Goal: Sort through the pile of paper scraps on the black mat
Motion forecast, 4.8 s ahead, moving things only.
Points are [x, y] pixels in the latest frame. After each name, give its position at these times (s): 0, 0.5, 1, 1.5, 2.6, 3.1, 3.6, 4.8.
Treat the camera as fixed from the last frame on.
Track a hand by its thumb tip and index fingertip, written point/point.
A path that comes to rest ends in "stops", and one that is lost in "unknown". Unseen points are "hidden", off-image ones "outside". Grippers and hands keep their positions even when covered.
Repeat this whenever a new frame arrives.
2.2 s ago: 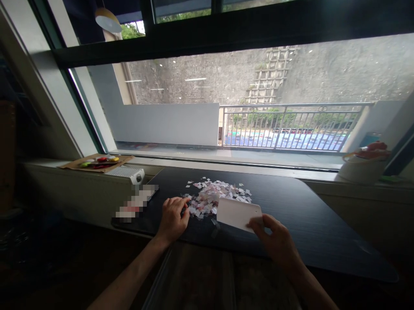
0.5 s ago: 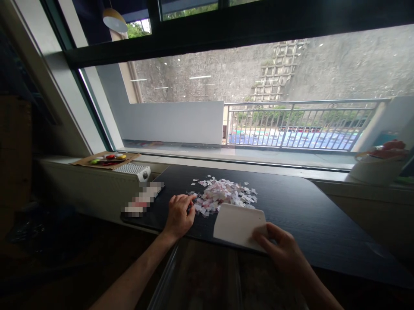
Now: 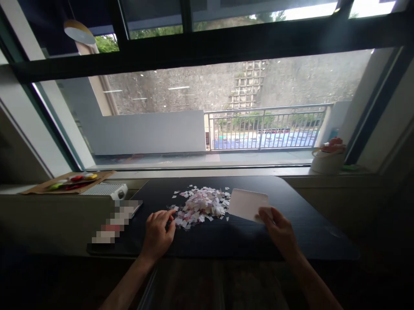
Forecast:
white plastic scraper: [248, 206] [242, 208] [243, 211] [246, 211] [250, 221] [249, 217] [256, 228] [248, 230]
right hand: [258, 210]/[257, 212] [253, 212]/[251, 215] [254, 215]/[253, 219] [259, 214]/[256, 216] [264, 220]/[260, 218] [263, 220]/[260, 220] [272, 229]/[270, 230] [263, 228]/[260, 229]

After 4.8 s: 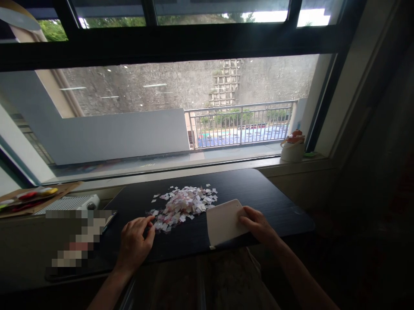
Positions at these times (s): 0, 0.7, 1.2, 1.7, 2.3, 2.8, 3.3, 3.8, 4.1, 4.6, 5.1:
white plastic scraper: [226, 222] [226, 224] [219, 209] [229, 211] [227, 223] [233, 221] [207, 210] [190, 212] [190, 215] [182, 221] [188, 223]
left hand: [152, 226]/[154, 219] [152, 225]/[154, 219] [153, 226]/[154, 219] [152, 225]/[154, 219] [154, 226]/[157, 219] [158, 228]/[160, 226] [150, 225]/[154, 218] stops
right hand: [239, 218]/[237, 219] [238, 219]/[238, 221] [231, 210]/[230, 211] [241, 214]/[241, 216] [239, 223]/[239, 226] [244, 220]/[243, 222] [218, 211]/[217, 212] [201, 214]/[201, 215] [200, 216]/[200, 218] [197, 219]/[194, 219] [199, 223]/[200, 226]

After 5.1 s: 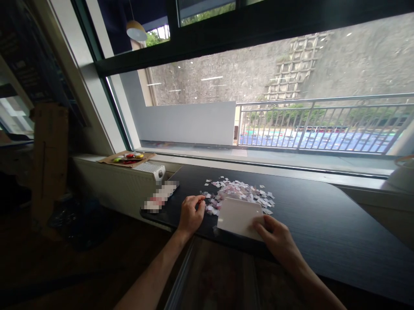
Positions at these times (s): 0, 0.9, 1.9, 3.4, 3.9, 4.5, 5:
left hand: [202, 202]/[206, 199] [202, 202]/[205, 198] [201, 202]/[205, 199] [201, 202]/[205, 199] [201, 202]/[204, 199] [202, 238]/[207, 237] [207, 249]/[210, 255]
right hand: [254, 222]/[253, 226] [252, 226]/[250, 229] [250, 225]/[250, 230] [252, 229]/[256, 236] [256, 227]/[256, 232] [260, 224]/[259, 228] [261, 224]/[260, 228]

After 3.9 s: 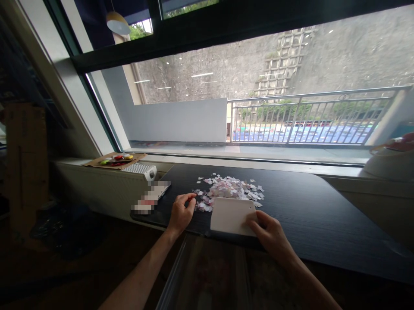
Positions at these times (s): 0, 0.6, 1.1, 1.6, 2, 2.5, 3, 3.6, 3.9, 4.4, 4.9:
white plastic scraper: [233, 216] [236, 212] [236, 211] [236, 211] [236, 211] [237, 211] [237, 211] [237, 211] [236, 211] [238, 210] [262, 206]
left hand: [193, 200]/[197, 196] [195, 235]/[200, 233] [200, 244]/[203, 250] [207, 235]/[209, 235] [206, 231]/[208, 235] [201, 228]/[203, 233] [200, 237]/[204, 242] [193, 239]/[210, 231] [194, 237]/[209, 232] [197, 218]/[193, 224] [193, 198]/[189, 209]
right hand: [247, 220]/[247, 224] [250, 216]/[250, 220] [251, 216]/[251, 220] [251, 217]/[251, 220] [251, 217]/[249, 218] [250, 216]/[250, 220] [250, 216]/[251, 221] [250, 216]/[250, 220] [251, 217]/[252, 222] [253, 214]/[250, 217] [276, 211]/[274, 213]

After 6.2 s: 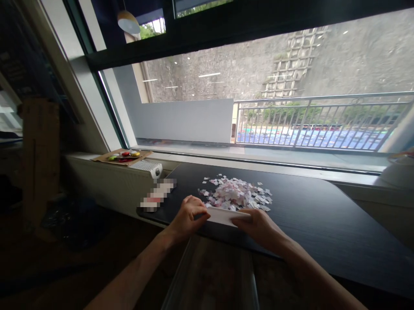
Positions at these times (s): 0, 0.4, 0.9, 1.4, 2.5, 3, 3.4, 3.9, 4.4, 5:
white plastic scraper: [226, 216] [224, 226] [222, 224] [221, 230] [223, 231] [241, 231] [245, 241] [258, 237] [257, 238] [236, 230]
left hand: [211, 214]/[208, 221] [208, 223]/[204, 230] [204, 222]/[201, 229] [204, 223]/[203, 230] [206, 227]/[206, 233] [227, 228]/[225, 226] [206, 206]/[206, 212] [198, 242]/[210, 234] [203, 240]/[214, 234] [210, 231]/[214, 219]
right hand: [235, 221]/[239, 229] [233, 229]/[240, 240] [232, 229]/[242, 242] [231, 231]/[241, 243] [234, 238]/[243, 249] [244, 230]/[237, 231] [251, 238]/[244, 242] [260, 237]/[255, 241] [260, 238]/[255, 242] [248, 236]/[252, 249]

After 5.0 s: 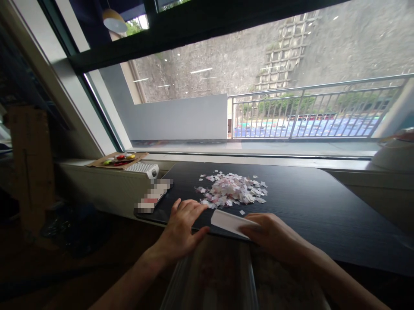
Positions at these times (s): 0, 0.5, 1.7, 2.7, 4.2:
white plastic scraper: [233, 224] [227, 226] [228, 229] [227, 226] [220, 223]
left hand: [208, 227]/[211, 215] [208, 223]/[207, 228] [208, 225]/[207, 231] [209, 225]/[209, 229] [202, 221]/[202, 224]
right hand: [244, 229]/[248, 240] [235, 227]/[242, 235] [237, 232]/[246, 239] [237, 230]/[246, 241] [228, 226]/[231, 235]

